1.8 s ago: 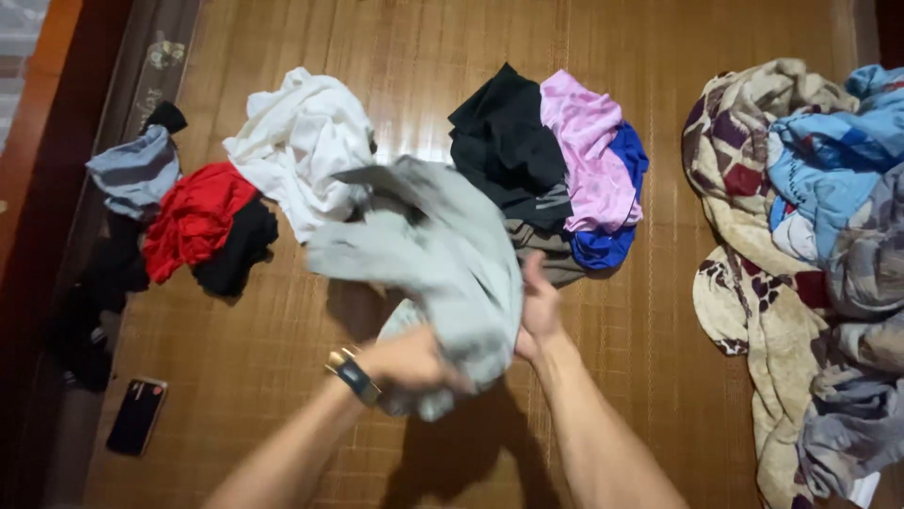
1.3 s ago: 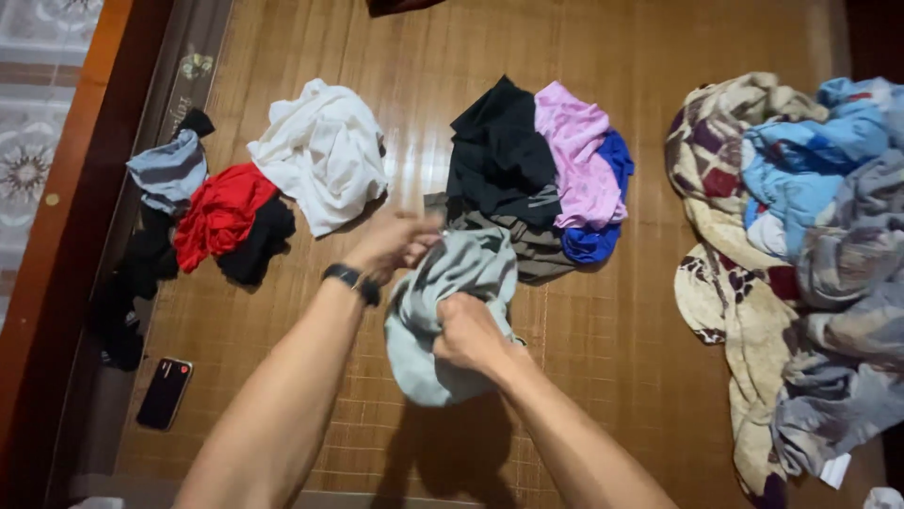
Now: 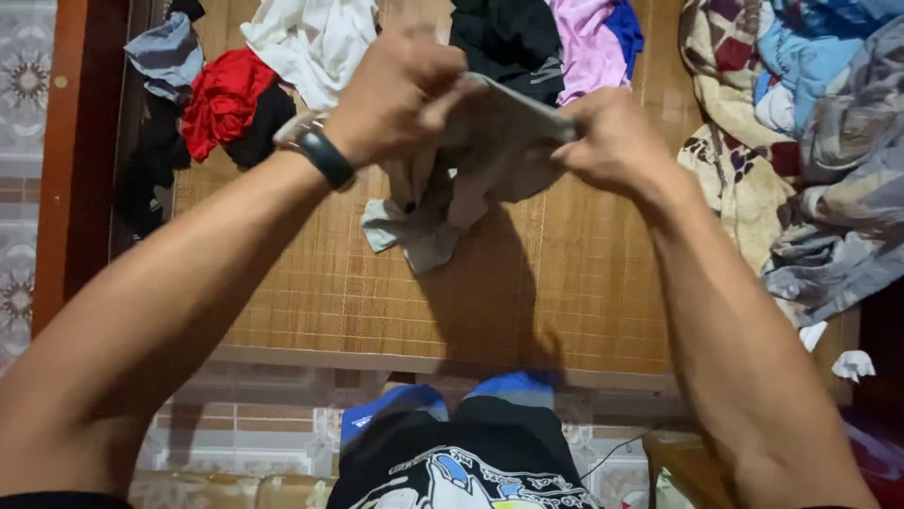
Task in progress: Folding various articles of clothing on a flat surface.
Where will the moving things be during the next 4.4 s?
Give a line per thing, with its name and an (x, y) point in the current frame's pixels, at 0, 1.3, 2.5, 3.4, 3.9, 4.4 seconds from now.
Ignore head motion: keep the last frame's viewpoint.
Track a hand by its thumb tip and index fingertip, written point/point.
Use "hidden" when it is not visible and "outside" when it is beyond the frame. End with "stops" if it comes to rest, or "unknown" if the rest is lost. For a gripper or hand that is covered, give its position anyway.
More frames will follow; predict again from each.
light gray-green button-up shirt: (466, 156) (465, 159) (433, 213) (436, 140) (426, 197) (462, 196)
left hand: (463, 96)/(453, 87) (382, 173)/(355, 152) (437, 87)/(456, 125) outside/(307, 10) (473, 25)/(455, 45) (412, 171)/(418, 174)
right hand: (548, 153)/(540, 140) (627, 95)/(639, 94) (457, 195)/(484, 163) (553, 123)/(549, 107) (482, 99)/(460, 11) (480, 90)/(470, 97)

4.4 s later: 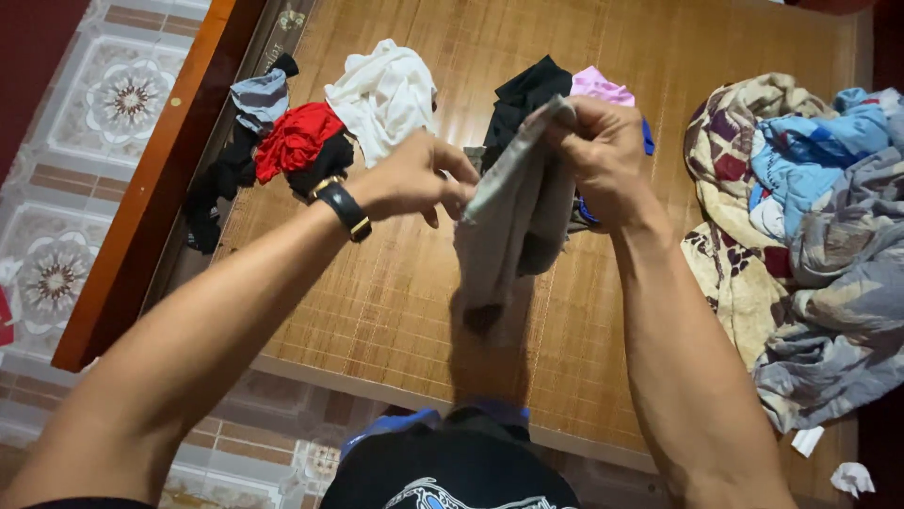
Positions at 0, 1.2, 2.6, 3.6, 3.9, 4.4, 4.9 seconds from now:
light gray-green button-up shirt: (511, 212) (488, 174) (473, 148) (464, 86) (479, 64) (490, 186) (507, 207)
left hand: (472, 185)/(476, 189) (446, 91)/(455, 99) (416, 52)/(423, 36) unknown
right hand: (543, 127)/(535, 131) (582, 114)/(553, 101) (588, 124)/(577, 102) (538, 52)/(521, 35) (541, 86)/(526, 73) (555, 302)/(542, 288) (531, 286)/(545, 252)

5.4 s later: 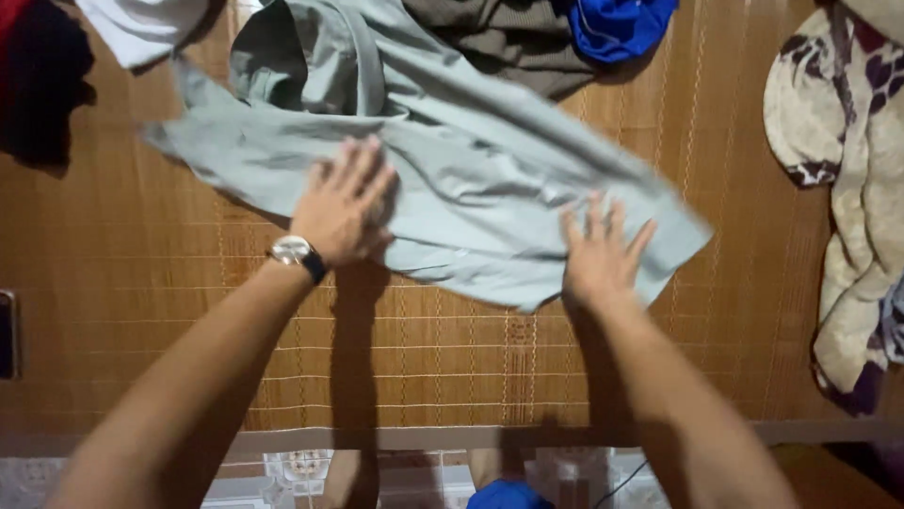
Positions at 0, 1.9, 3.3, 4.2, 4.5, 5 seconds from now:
light gray-green button-up shirt: (452, 177) (480, 135) (490, 140) (488, 131) (477, 145) (470, 149)
right hand: (581, 268)/(563, 210) (661, 153)/(734, 109) (698, 155)/(756, 134) (666, 187)/(683, 183) (583, 267)/(603, 215) (580, 249)/(614, 216)

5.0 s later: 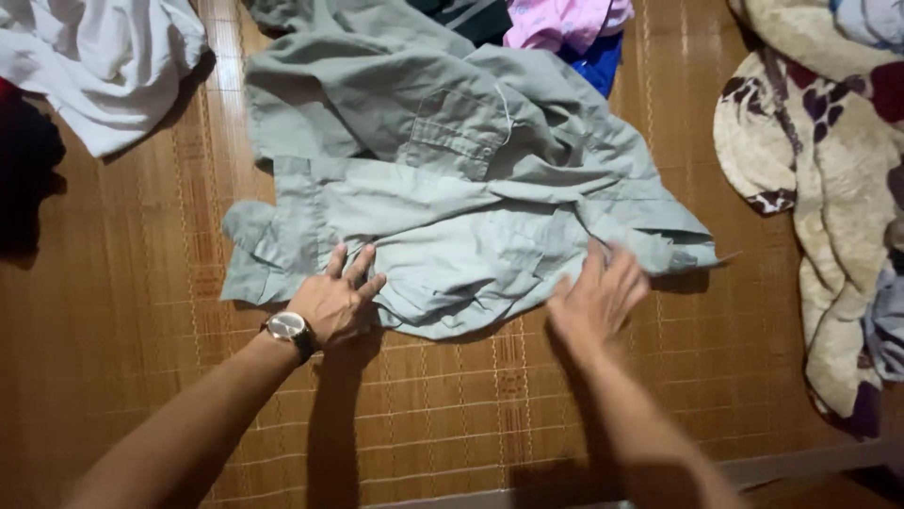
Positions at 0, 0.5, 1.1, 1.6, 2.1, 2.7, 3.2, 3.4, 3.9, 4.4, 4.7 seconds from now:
light gray-green button-up shirt: (459, 191) (487, 185) (498, 182) (497, 171) (481, 204) (478, 228) (476, 248) (496, 284) (511, 272) (516, 278) (527, 270)
left hand: (360, 313)/(384, 274) (321, 255)/(358, 230) (393, 220)/(388, 179) (347, 121)/(339, 110) (394, 344)/(417, 318) (409, 382)/(409, 368) (406, 414)/(398, 399) (428, 475)/(431, 453) (405, 324)/(401, 333) (369, 315)/(377, 312) (411, 322)/(414, 324)
right hand: (567, 279)/(596, 247) (634, 275)/(649, 262) (639, 230)/(656, 206) (695, 161)/(738, 135) (599, 277)/(597, 248) (550, 379)/(542, 340) (586, 377)/(571, 371) (612, 395)/(585, 383) (574, 295)/(597, 279) (643, 347)/(648, 326) (633, 330)/(645, 306)

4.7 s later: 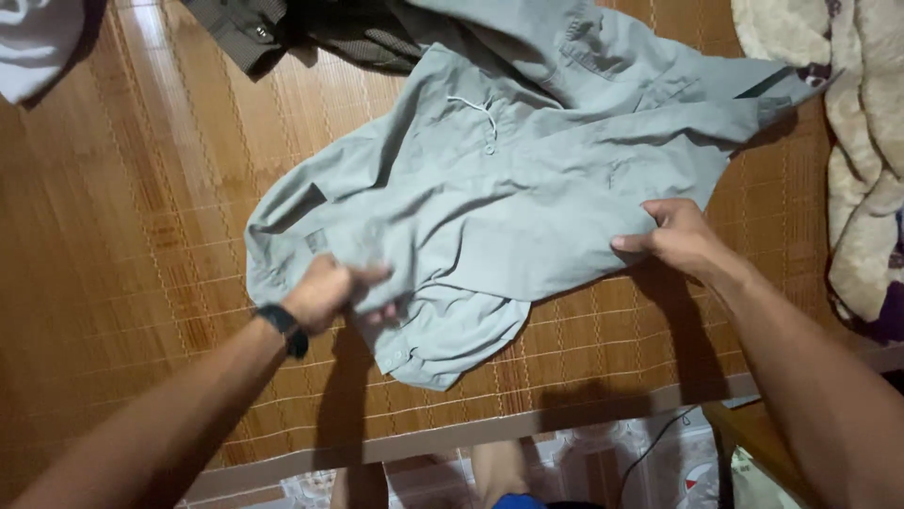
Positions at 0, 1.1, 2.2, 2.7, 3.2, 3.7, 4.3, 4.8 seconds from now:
light gray-green button-up shirt: (501, 191) (503, 194) (405, 236) (434, 201) (434, 213) (452, 209) (498, 196) (496, 186)
left hand: (379, 258)/(385, 260) (396, 342)/(383, 350) outside outside (210, 75)/(255, 29) (445, 213)/(459, 189) (438, 200)/(433, 192) (406, 203)/(397, 185)
right hand: (618, 244)/(631, 217) (611, 225)/(645, 173) (485, 157)/(506, 98) (619, 115)/(615, 98) (632, 176)/(632, 138) (662, 214)/(672, 232) (798, 133)/(781, 151) (743, 172)/(759, 181)

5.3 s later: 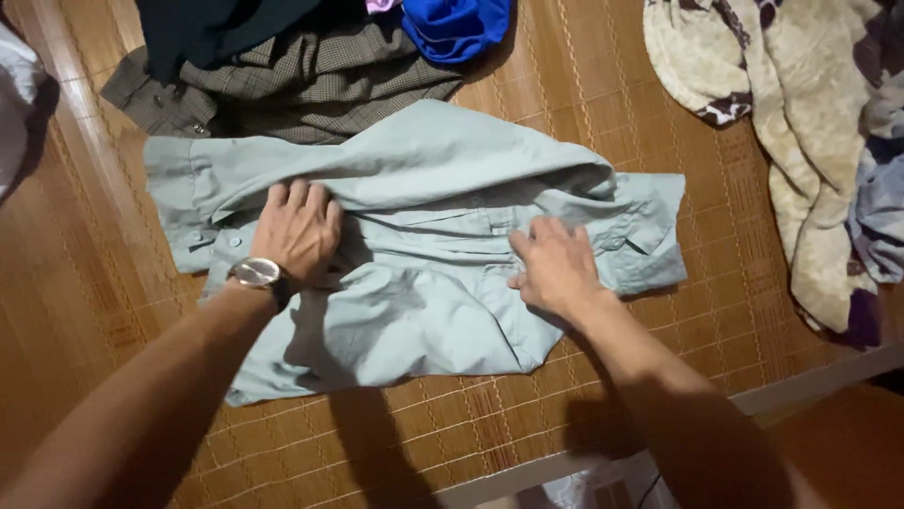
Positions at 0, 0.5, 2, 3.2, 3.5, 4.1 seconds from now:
light gray-green button-up shirt: (417, 247) (398, 256) (340, 336) (354, 320) (338, 305) (376, 332)
left hand: (332, 254)/(326, 210) (258, 176)/(260, 154) (210, 258)/(200, 254) (199, 285)/(198, 273) (129, 175)/(137, 197) (195, 279)/(201, 258)
right hand: (513, 279)/(516, 238) (555, 219)/(556, 206) (410, 216)/(416, 189) (464, 258)/(450, 212) (529, 191)/(502, 152) (481, 230)/(486, 213)

